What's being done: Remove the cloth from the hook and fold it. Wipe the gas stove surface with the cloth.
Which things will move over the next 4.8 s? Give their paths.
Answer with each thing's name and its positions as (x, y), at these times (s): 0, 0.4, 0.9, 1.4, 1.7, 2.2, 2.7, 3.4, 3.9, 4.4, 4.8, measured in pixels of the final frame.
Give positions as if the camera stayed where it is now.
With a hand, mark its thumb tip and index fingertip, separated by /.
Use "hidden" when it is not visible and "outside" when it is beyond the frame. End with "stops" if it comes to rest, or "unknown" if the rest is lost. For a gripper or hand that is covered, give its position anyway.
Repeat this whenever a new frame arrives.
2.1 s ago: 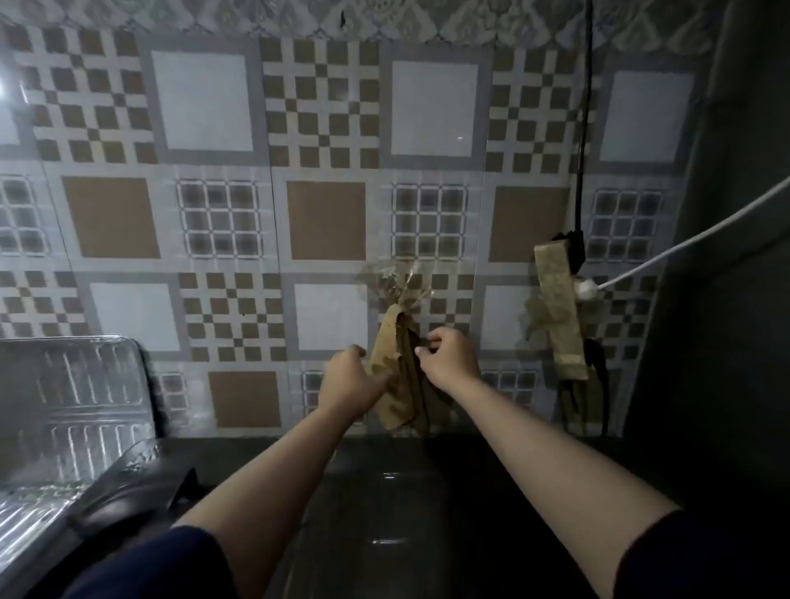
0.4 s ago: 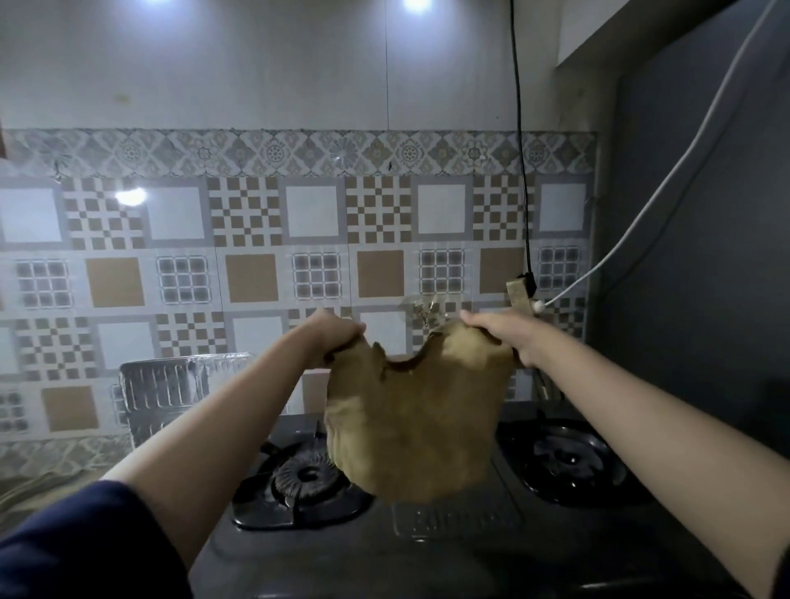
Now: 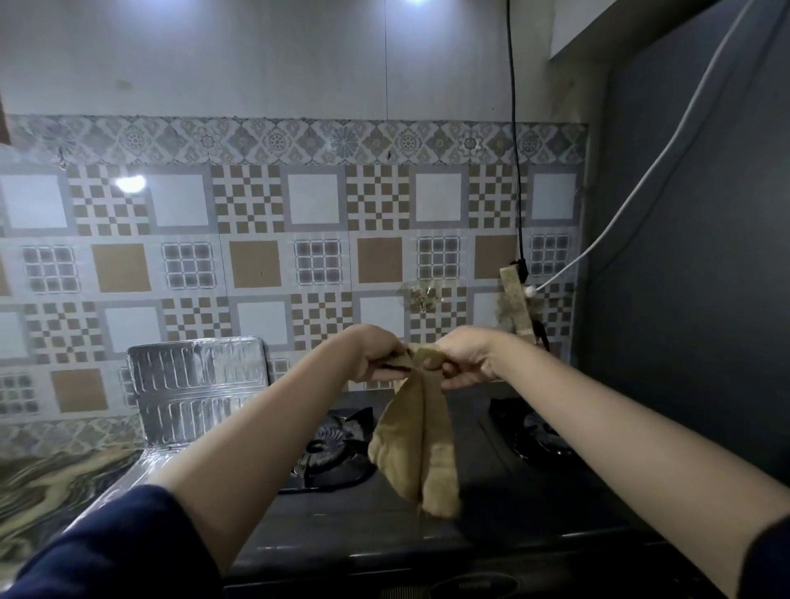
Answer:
tan cleaning cloth: (418, 432) (430, 390) (483, 380) (526, 414) (516, 425) (477, 392) (456, 427) (336, 437) (208, 516) (219, 531) (257, 548)
left hand: (401, 349)/(407, 356) (408, 314)/(429, 332) (440, 388)/(441, 400) (485, 393)/(475, 390) (473, 413)/(471, 400) (438, 376)/(419, 378) (431, 378)/(435, 395) (268, 569)/(185, 515) (241, 560)/(180, 525) (241, 567)/(175, 529) (241, 580)/(178, 526)
right hand: (425, 363)/(421, 365) (436, 354)/(431, 341) (466, 303)/(454, 300) (511, 351)/(512, 348) (538, 404)/(525, 397) (491, 372)/(486, 377) (450, 383)/(431, 403) (334, 429)/(329, 421) (243, 503)/(211, 502) (259, 534)/(197, 526) (306, 530)/(238, 541)

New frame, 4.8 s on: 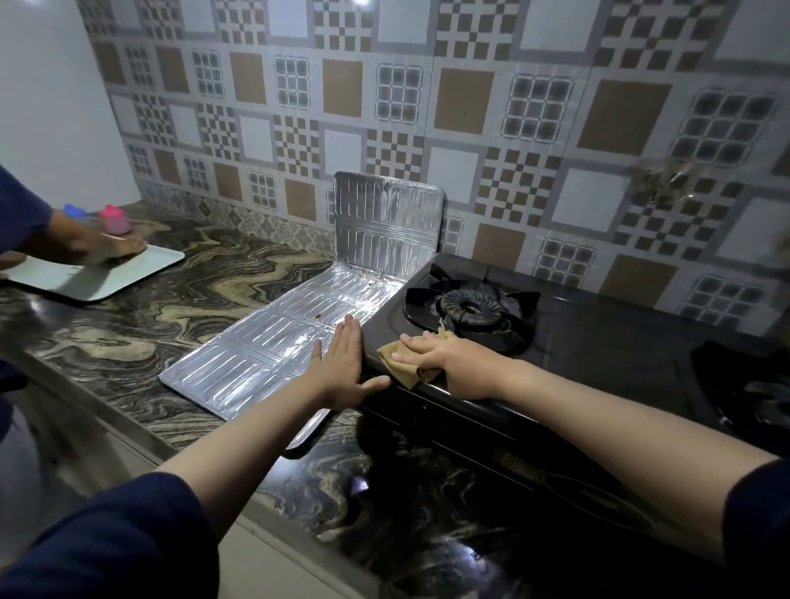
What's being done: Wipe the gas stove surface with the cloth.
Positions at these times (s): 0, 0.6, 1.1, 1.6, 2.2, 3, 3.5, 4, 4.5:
tan cleaning cloth: (406, 362) (510, 403) (562, 347) (553, 303) (544, 336) (511, 384) (578, 450) (697, 354) (596, 306)
left hand: (389, 378)/(353, 318) (438, 354)/(391, 315) (477, 369)/(390, 320) (478, 366)/(392, 319) (482, 366)/(393, 320) (480, 366)/(391, 322) (475, 371)/(392, 323) (595, 440)/(550, 344) (588, 440)/(546, 344)
right hand: (449, 369)/(393, 349) (568, 418)/(495, 393) (597, 362)/(556, 356) (573, 325)/(555, 298) (571, 361)/(547, 326) (560, 420)/(508, 372) (644, 506)/(565, 432) (734, 383)/(688, 354) (618, 320)/(592, 296)

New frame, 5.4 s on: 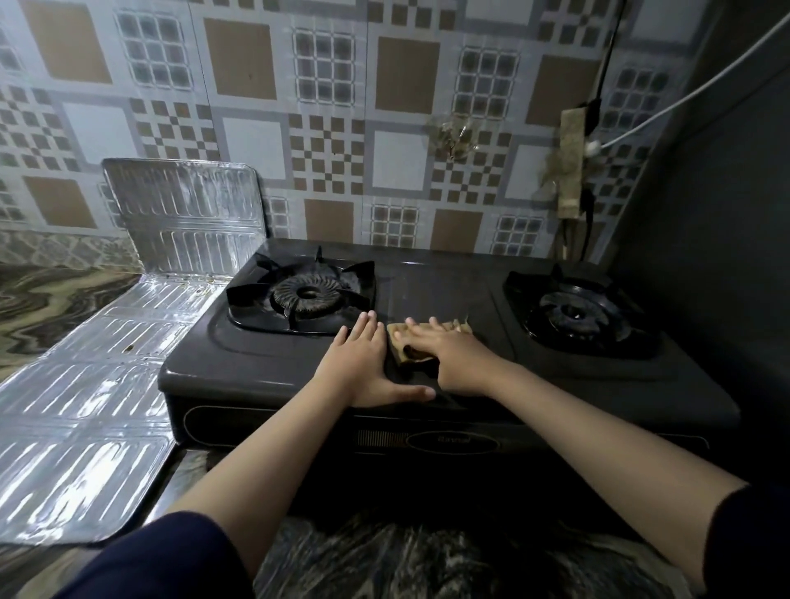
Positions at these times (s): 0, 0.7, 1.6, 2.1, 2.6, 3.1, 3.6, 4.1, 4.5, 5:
tan cleaning cloth: (411, 342) (418, 364) (540, 351) (462, 247) (456, 286) (468, 340) (485, 377) (613, 325) (658, 358) (597, 361)
left hand: (432, 392)/(381, 315) (428, 400)/(380, 317) (483, 398)/(424, 316) (483, 395)/(428, 312) (479, 393)/(423, 315) (477, 394)/(420, 318) (479, 411)/(421, 319) stops
right hand: (439, 374)/(394, 327) (457, 384)/(409, 349) (575, 347)/(544, 361) (481, 262)/(466, 253) (481, 304)/(456, 274) (498, 368)/(458, 323) (541, 412)/(476, 358) (648, 351)/(617, 313) (673, 380)/(671, 351) (609, 380)/(614, 364)

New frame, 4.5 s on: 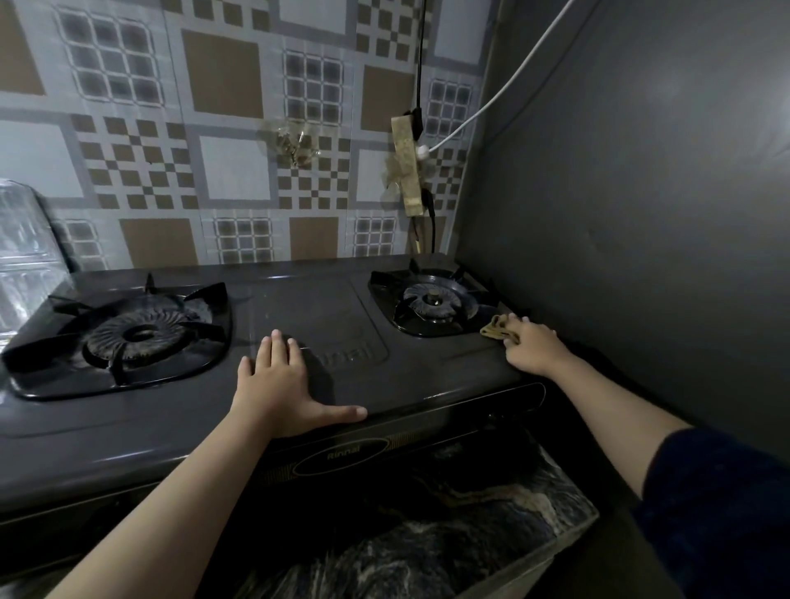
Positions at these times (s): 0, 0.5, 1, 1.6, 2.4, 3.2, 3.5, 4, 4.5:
tan cleaning cloth: (499, 329) (455, 342) (373, 359) (393, 292) (344, 278) (376, 269) (396, 264) (400, 263) (407, 262)
left hand: (363, 414)/(290, 334) (365, 415)/(291, 337) (365, 418)/(291, 336) (342, 336)/(281, 319) (345, 312)/(281, 289) (347, 307)/(280, 290) stops
right hand: (511, 344)/(506, 320) (466, 357)/(469, 341) (390, 373)/(385, 357) (388, 279)/(390, 291) (365, 274)/(338, 283) (397, 257)/(368, 272) (422, 253)/(394, 266) (430, 255)/(397, 259) (438, 256)/(415, 269)

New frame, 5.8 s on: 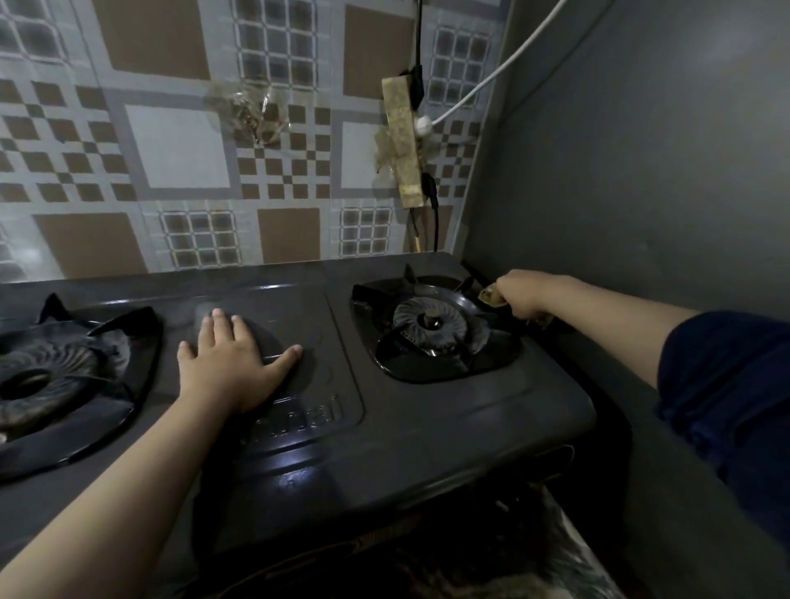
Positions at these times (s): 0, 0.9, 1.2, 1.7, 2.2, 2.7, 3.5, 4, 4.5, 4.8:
tan cleaning cloth: (492, 296) (523, 364) (471, 385) (379, 370) (331, 225) (152, 288) (306, 280) (381, 265) (416, 260) (446, 265)
left hand: (299, 345)/(232, 312) (302, 347)/(234, 316) (304, 348)/(237, 318) (304, 350)/(239, 317) (322, 328)/(251, 299) (321, 328)/(246, 299) (313, 331)/(244, 303) stops
right hand: (519, 308)/(511, 309) (554, 382)/(550, 388) (499, 412)/(486, 403) (384, 366)/(360, 371) (341, 222)/(317, 224) (202, 282)/(136, 279) (344, 263)/(297, 287) (411, 248)/(375, 270) (442, 245)/(415, 267) (466, 252)/(448, 268)

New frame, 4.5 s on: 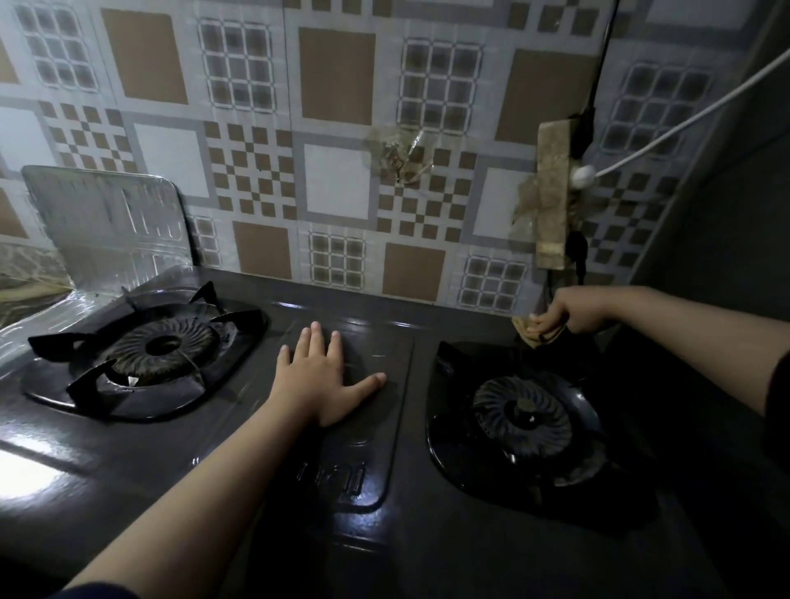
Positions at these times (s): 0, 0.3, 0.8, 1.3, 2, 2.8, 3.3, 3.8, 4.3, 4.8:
tan cleaning cloth: (536, 330) (574, 347) (469, 284) (274, 265) (261, 293) (282, 333) (211, 271) (24, 342) (41, 342) (106, 300)
left hand: (382, 374)/(334, 326) (383, 375)/(335, 326) (335, 367)/(300, 321) (183, 417)/(37, 407) (176, 421)/(33, 409) (180, 420)/(36, 406) (80, 426)/outside (49, 394)/outside stops
right hand: (576, 321)/(533, 338) (607, 338)/(576, 351) (492, 277)/(454, 287) (293, 273)/(277, 262) (291, 292)/(266, 287) (317, 330)/(299, 336) (227, 247)/(193, 276) (52, 308)/(18, 339) (74, 309)/(41, 339) (131, 283)/(117, 299)

